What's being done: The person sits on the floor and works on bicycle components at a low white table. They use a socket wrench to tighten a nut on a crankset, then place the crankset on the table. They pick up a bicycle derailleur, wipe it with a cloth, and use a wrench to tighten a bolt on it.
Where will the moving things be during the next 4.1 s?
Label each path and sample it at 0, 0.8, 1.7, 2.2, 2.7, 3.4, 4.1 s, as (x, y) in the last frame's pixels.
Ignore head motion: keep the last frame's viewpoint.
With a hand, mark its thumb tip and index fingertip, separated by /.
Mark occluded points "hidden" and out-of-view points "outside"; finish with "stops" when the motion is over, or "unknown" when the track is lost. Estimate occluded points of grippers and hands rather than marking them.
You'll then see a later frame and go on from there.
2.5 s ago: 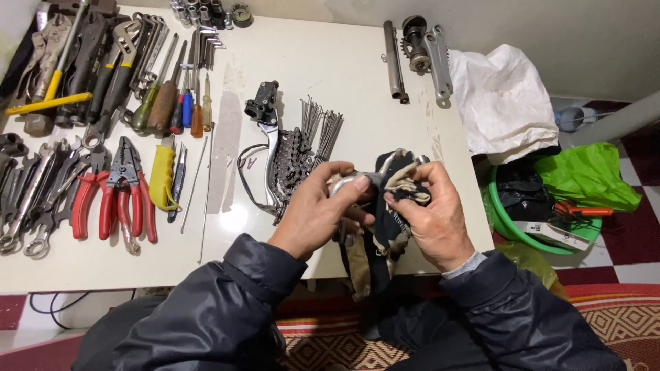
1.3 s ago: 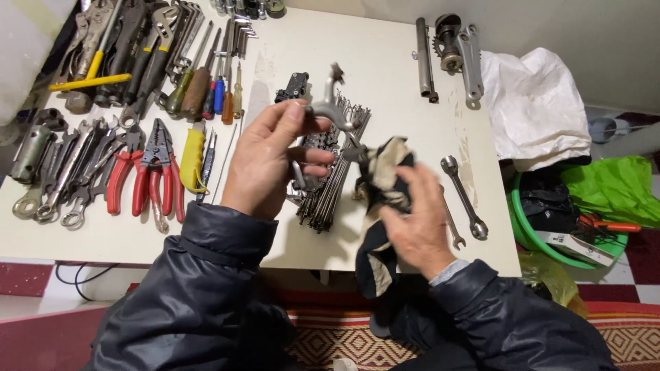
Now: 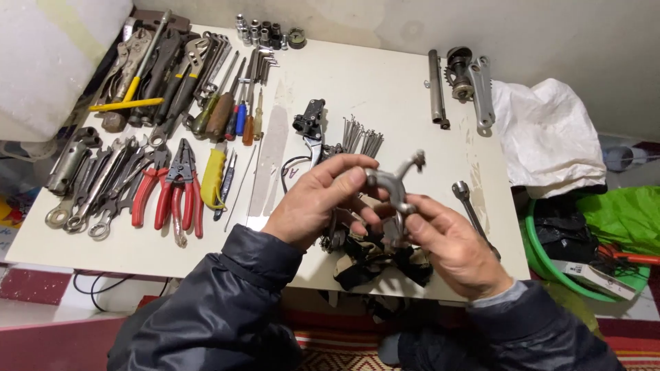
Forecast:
silver bicycle brake caliper: (392, 191) (397, 195) (401, 205) (401, 204) (386, 190) (400, 206) (414, 204)
dark double-ended socket wrench: (473, 216) (473, 216) (473, 216) (473, 216) (473, 216) (465, 222) (443, 222)
small open-end wrench: (463, 243) (463, 243) (463, 243) (463, 243) (463, 243) (465, 251) (445, 265)
left hand: (362, 168)/(377, 162) (383, 184)/(382, 184) (405, 219)/(394, 200) (404, 228)/(396, 208) (386, 188)/(389, 187) (408, 204)/(407, 206) (411, 215)/(416, 230)
right hand: (413, 218)/(386, 199) (417, 221)/(412, 198) (436, 208)/(436, 184) (440, 206)/(433, 187) (481, 186)/(476, 164) (454, 243)/(476, 217) (443, 250)/(453, 228)

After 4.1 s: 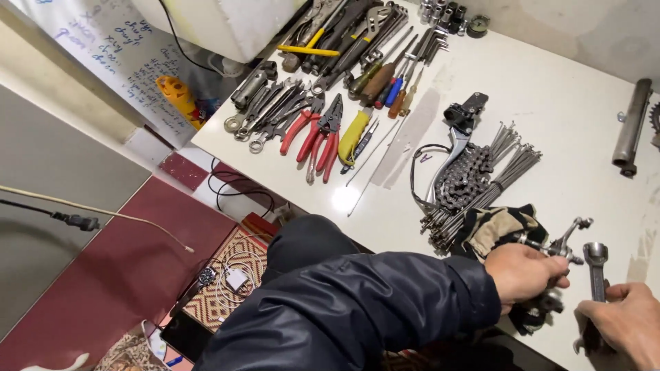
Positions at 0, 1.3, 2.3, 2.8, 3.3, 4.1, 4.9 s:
silver bicycle brake caliper: (558, 253) (554, 262) (542, 270) stops
dark double-ended socket wrench: (597, 289) (618, 289) (607, 266) (648, 295) outside outside outside
small open-end wrench: (582, 335) hidden hidden (301, 128) hidden hidden hidden
left hand: (569, 260)/(565, 280) (577, 304)/(578, 281) (485, 235)/(469, 237) (297, 137)/(294, 135) (289, 130)/(282, 130) (561, 264)/(540, 256) outside/(607, 357)
right hand: (584, 318)/(608, 300) (604, 323)/(635, 285) (596, 288)/(600, 258) unknown

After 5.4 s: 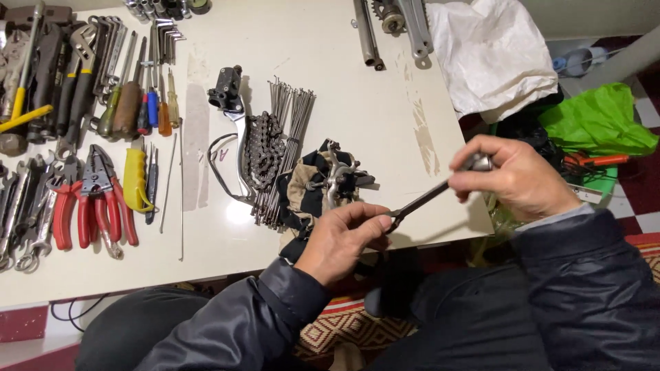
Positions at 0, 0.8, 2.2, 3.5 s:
silver bicycle brake caliper: (339, 180) (344, 189) (343, 204) (361, 215)
dark double-ended socket wrench: (433, 194) (401, 214) (414, 201) (397, 206)
left hand: (388, 221)/(389, 220) (341, 166)/(334, 166) (335, 181)/(335, 177) (360, 215)/(368, 196)
right hand: (449, 184)/(448, 170) (387, 219)/(383, 219) (397, 188)/(391, 168) (388, 204)/(391, 199)

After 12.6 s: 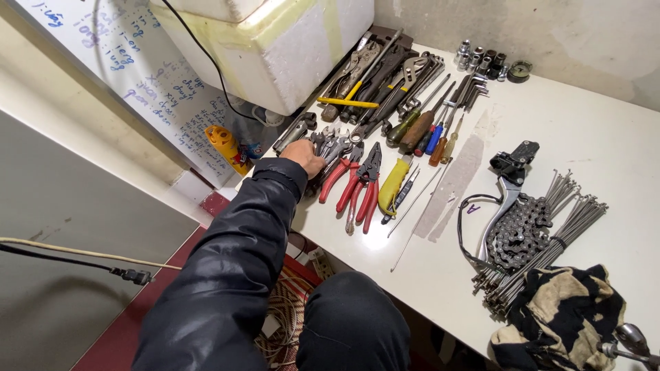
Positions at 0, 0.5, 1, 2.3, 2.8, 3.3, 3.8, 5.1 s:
black and beige cloth: (557, 317) (557, 317) (557, 317) (557, 317) (579, 352) (561, 314) (582, 318) (582, 318)
bunch of small dark wrenches: (323, 147) (325, 146) hidden (645, 266) (633, 275) stops
left hand: (322, 158)/(312, 163) (324, 163)/(314, 157) (328, 150)/(311, 157) (656, 286)/(633, 278) (648, 337)/(633, 310) (568, 347)/(549, 336) outside (655, 348)/(614, 335)

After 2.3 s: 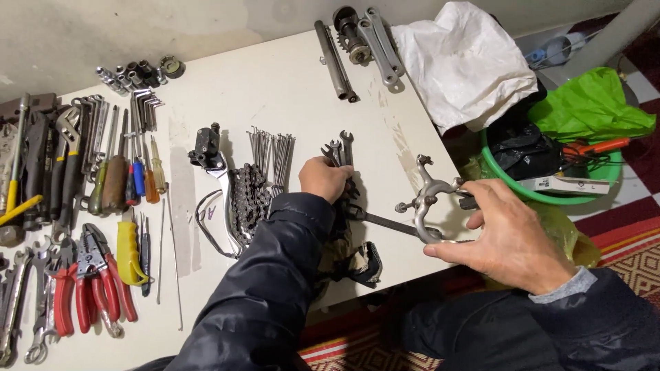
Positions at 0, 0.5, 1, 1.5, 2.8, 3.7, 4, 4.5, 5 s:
silver bicycle brake caliper: (431, 199) (423, 204) (415, 209) (392, 214) (336, 234) (327, 243) (340, 287) (315, 245) (297, 236)
black and beige cloth: (349, 256) (343, 253) (308, 246) (271, 270) stops
left hand: (351, 168)/(343, 172) (353, 215)/(341, 202) (324, 265)/(315, 267) (353, 263)/(362, 264) (303, 258)/(306, 255) (274, 236)/(301, 224) (305, 264)/(338, 249) (281, 241)/(294, 260) (284, 251)/(291, 236)
right hand: (428, 252)/(459, 187) (425, 260)/(451, 192) (419, 264)/(445, 189) (395, 273)/(415, 193) (350, 293)/(362, 208) (356, 297)/(337, 250) (369, 338)/(315, 303) (345, 267)/(332, 245) (345, 253)/(338, 268)

